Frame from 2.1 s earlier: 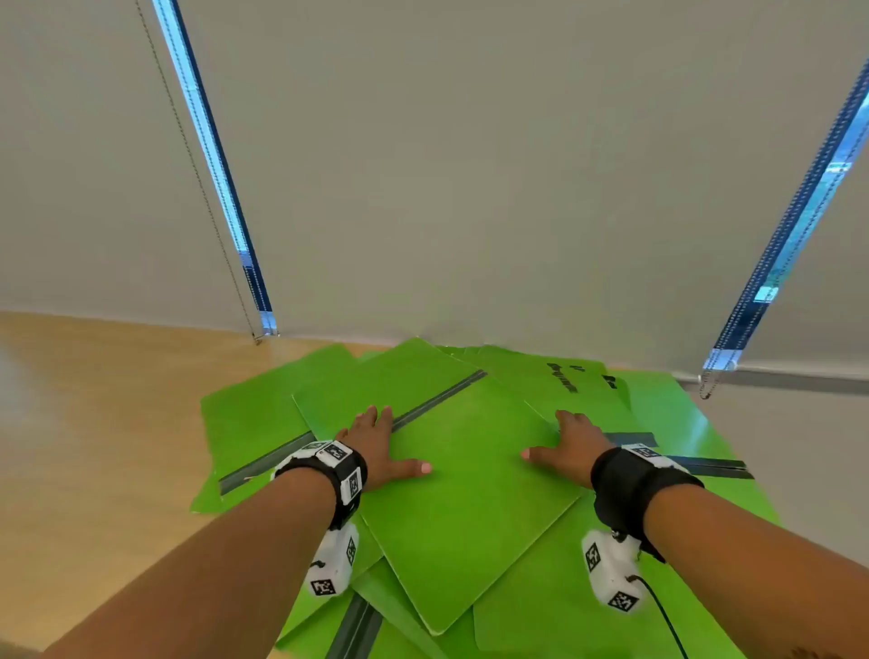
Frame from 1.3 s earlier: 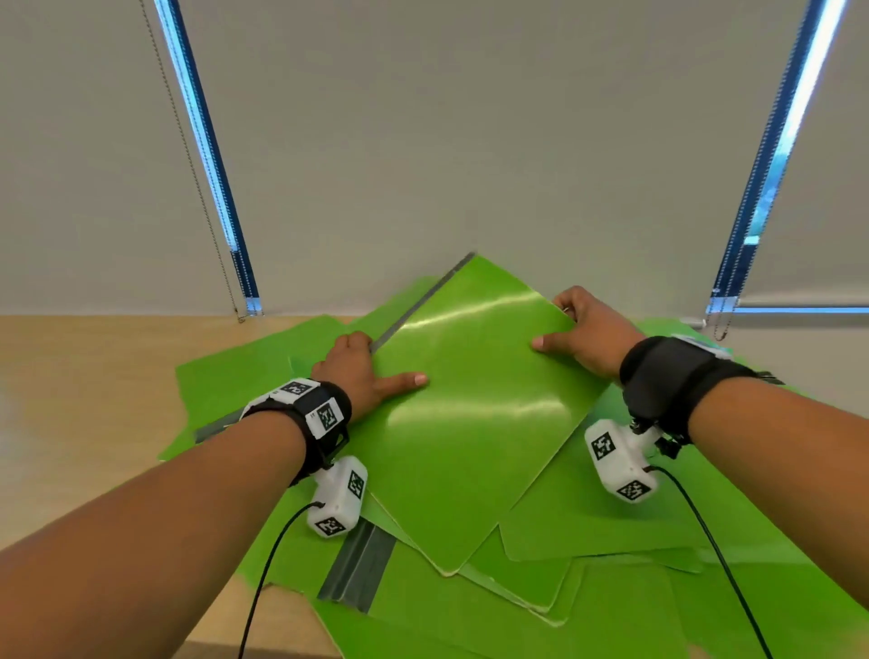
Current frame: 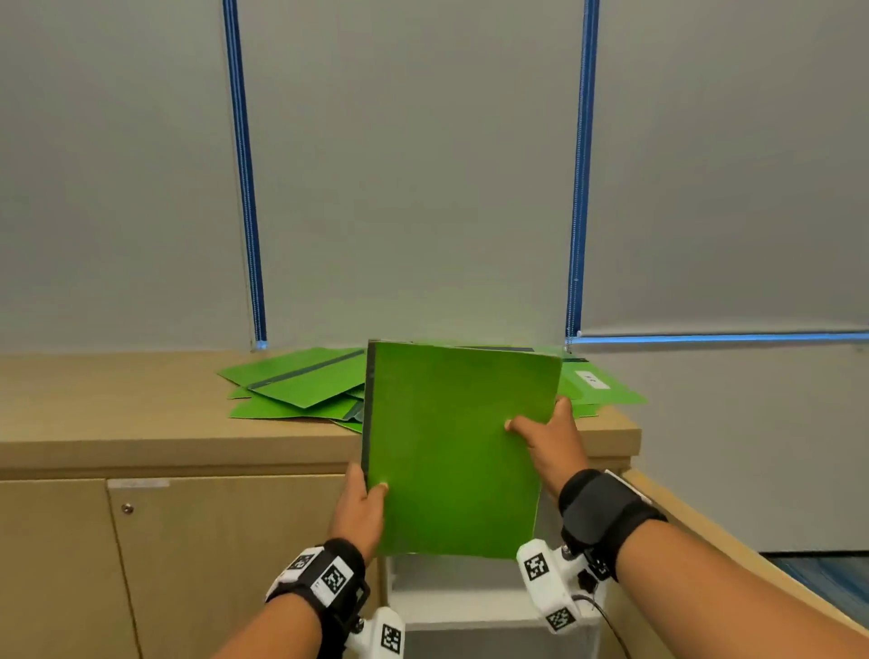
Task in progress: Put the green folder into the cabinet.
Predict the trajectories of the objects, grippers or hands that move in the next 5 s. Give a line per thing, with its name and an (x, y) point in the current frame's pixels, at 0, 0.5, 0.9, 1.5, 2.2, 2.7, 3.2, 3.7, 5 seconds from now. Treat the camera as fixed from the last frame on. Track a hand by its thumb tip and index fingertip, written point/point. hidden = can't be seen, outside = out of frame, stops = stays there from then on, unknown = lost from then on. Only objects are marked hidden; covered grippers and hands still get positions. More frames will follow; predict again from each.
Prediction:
green folder with dark spine: (459, 448) (459, 543) (463, 564) (457, 563) (447, 547) (442, 502) stops
green folder with dark spine: (304, 375) (304, 375) (304, 375) (304, 375) (304, 375) (304, 375) (304, 375) (318, 369) (411, 264)
left hand: (384, 481)/(376, 464) (396, 581)/(385, 572) (413, 595)/(402, 587) (415, 637)/(438, 586) (449, 609)/(442, 564) (465, 512)/(456, 485) (412, 364)/(417, 376) (349, 390)/(350, 393) (312, 279)/(318, 267)
right hand: (507, 421)/(542, 399) (496, 518)/(520, 506) (507, 577)/(527, 550) (495, 584)/(500, 569) (469, 576)/(484, 543) (463, 509)/(461, 486) (450, 394)/(448, 405) (439, 377)/(441, 382) (448, 285)/(469, 255)

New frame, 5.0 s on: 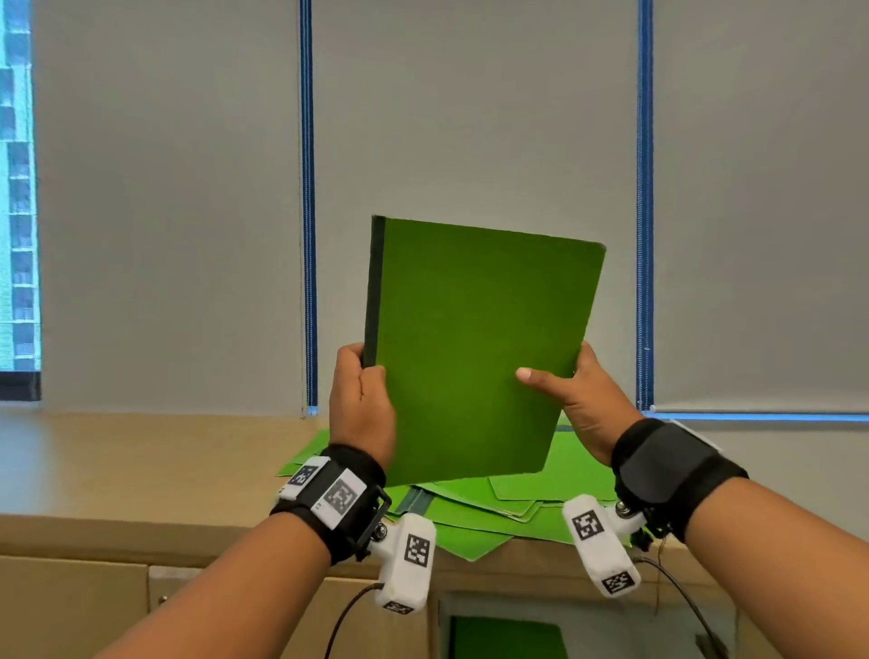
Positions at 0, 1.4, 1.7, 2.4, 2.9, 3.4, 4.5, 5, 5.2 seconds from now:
green folder with dark spine: (475, 347) outside outside outside (532, 640) stops
green folder with wide dark spine: (563, 469) (563, 469) (563, 469) (563, 469) (563, 469) (563, 469) (508, 437) (555, 389) (536, 375)
left hand: (373, 366)/(380, 353) outside outside outside (546, 657)/(523, 603) (528, 532)/(511, 556) (537, 463)/(522, 467) (452, 397)/(424, 378) (444, 374)/(424, 355)
right hand: (519, 373)/(541, 338) outside outside outside (536, 632)/(534, 616) (529, 516)/(529, 526) (566, 447)/(560, 475) (584, 437)/(585, 434) (589, 432)/(593, 432)

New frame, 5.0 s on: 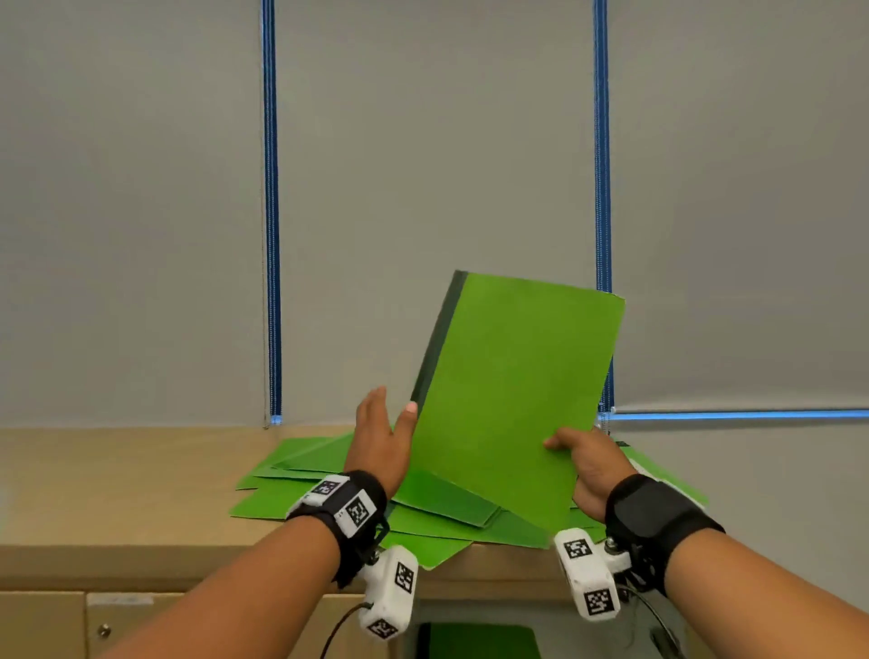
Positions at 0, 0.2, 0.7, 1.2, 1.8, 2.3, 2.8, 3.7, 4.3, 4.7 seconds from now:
green folder with wide dark spine: (513, 394) (494, 381) (491, 418) outside outside outside outside outside stops
glossy green folder with dark spine: (421, 492) (421, 492) (421, 492) (421, 492) (421, 492) (421, 492) (421, 492) (421, 492) (421, 492) (436, 468)
left hand: (410, 404)/(383, 385) (400, 381)/(382, 362) (386, 449)/(393, 446) outside outside outside outside outside/(490, 620) (474, 495)/(468, 493) (492, 528)/(459, 527)
right hand: (538, 441)/(542, 438) (543, 436)/(547, 435) (554, 454)/(556, 441) outside outside outside outside (497, 642)/(488, 624) (512, 491)/(504, 491) (515, 492)/(521, 494)

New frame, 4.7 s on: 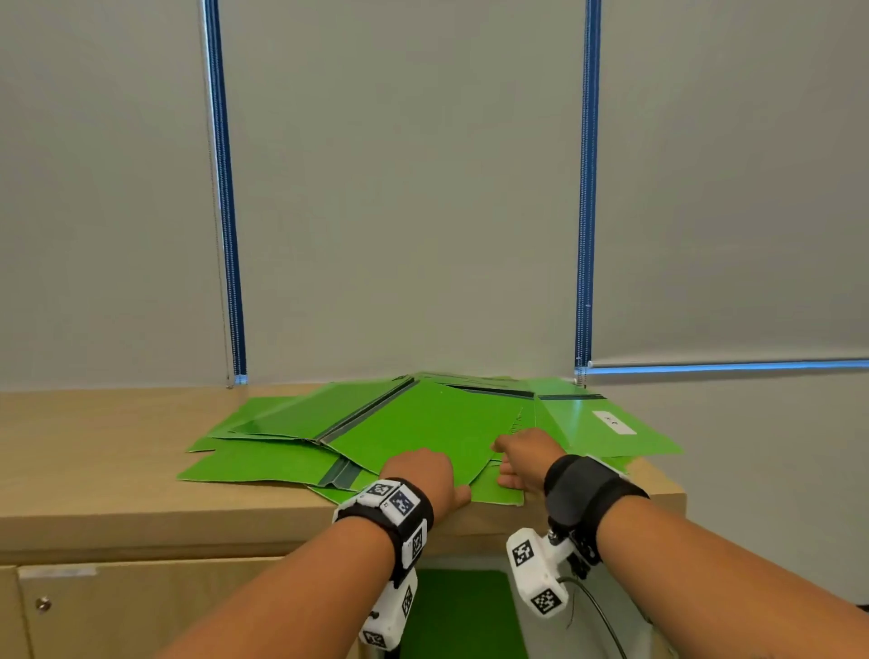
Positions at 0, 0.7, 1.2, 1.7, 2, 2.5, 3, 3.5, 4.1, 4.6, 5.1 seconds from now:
glossy green folder with dark spine: (407, 424) (435, 404) (476, 338) (486, 405) (493, 523) outside (468, 652) (457, 643) (453, 637) (453, 616) (453, 616)
left hand: (466, 483)/(432, 483) (428, 406)/(411, 408) (384, 353)/(380, 345) (371, 452)/(380, 456) (383, 597)/(384, 598) outside outside outside outside/(461, 645) (459, 598)/(458, 559) (434, 459)/(434, 475)
right hand: (491, 446)/(497, 448) (517, 434)/(505, 417) (532, 403)/(524, 378) (563, 453)/(555, 440) (576, 588)/(572, 567) outside (524, 650)/(520, 641) (520, 641)/(526, 634) (494, 626)/(495, 608) (459, 569)/(452, 576) (476, 442)/(477, 448)

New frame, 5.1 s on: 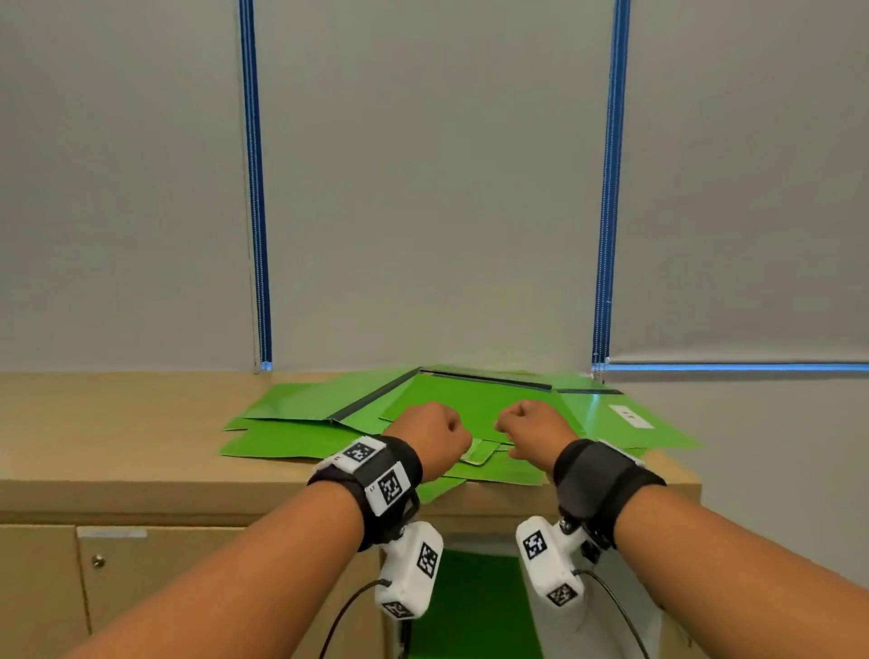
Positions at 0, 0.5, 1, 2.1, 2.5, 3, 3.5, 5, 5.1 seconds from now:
green folder marked TASK LIST: (478, 404) (471, 406) (470, 409) (479, 317) (479, 404) (495, 645) (508, 639) (477, 595) (477, 595)
left hand: (459, 438)/(459, 454) (471, 446)/(447, 453) (459, 456)/(445, 451) (409, 297)/(397, 288) (383, 380)/(377, 386) (407, 612)/(391, 586) (436, 628)/(419, 607) (494, 633)/(481, 599) (499, 615)/(487, 582)
right hand: (498, 426)/(500, 432) (529, 409)/(553, 412) (533, 430)/(544, 423) (571, 296)/(566, 267) (569, 387)/(569, 372) (566, 608)/(556, 590) outside/(570, 631) (508, 598)/(502, 587) (503, 584)/(492, 573)

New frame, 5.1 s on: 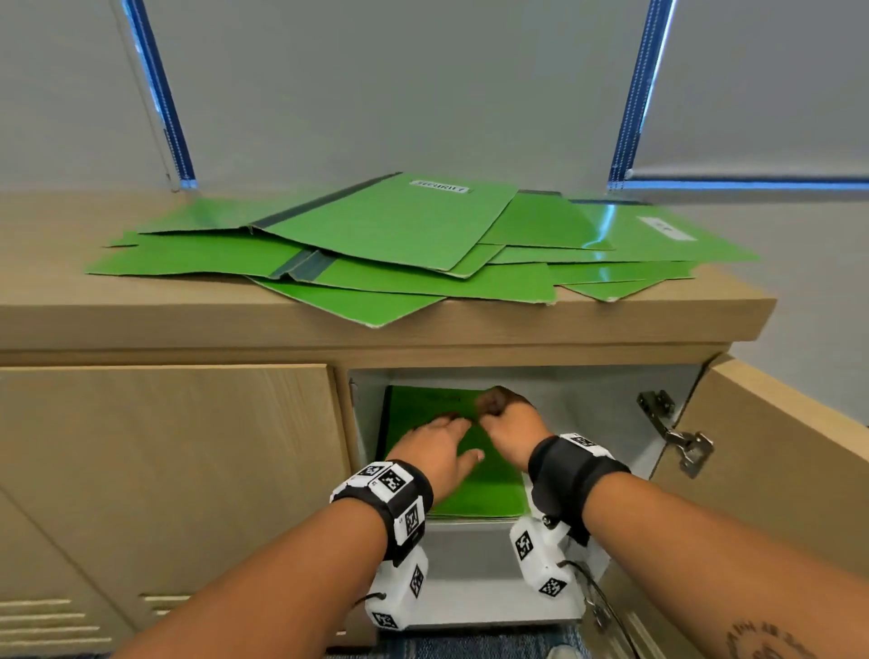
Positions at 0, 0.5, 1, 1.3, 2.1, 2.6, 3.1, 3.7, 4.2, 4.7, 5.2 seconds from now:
green folder labelled SECURITY: (380, 220) (380, 220) (380, 220) (358, 196) (360, 157) outside outside (452, 475) (459, 636) outside (455, 621)
left hand: (481, 451)/(468, 418) (490, 338)/(491, 330) (396, 276)/(401, 238) (405, 274)/(395, 273) (374, 163)/(343, 133) outside (153, 20)/(191, 58) (318, 522)/(322, 533) outside outside/(388, 647) outside/(420, 617)
right hand: (487, 420)/(474, 409) (500, 325)/(485, 323) (504, 222)/(504, 233) (498, 226)/(513, 237) (513, 212)/(506, 173) (577, 127)/(552, 85) (608, 83)/(588, 61) (554, 520)/(542, 491) outside/(523, 649) outside (500, 603)/(511, 587)

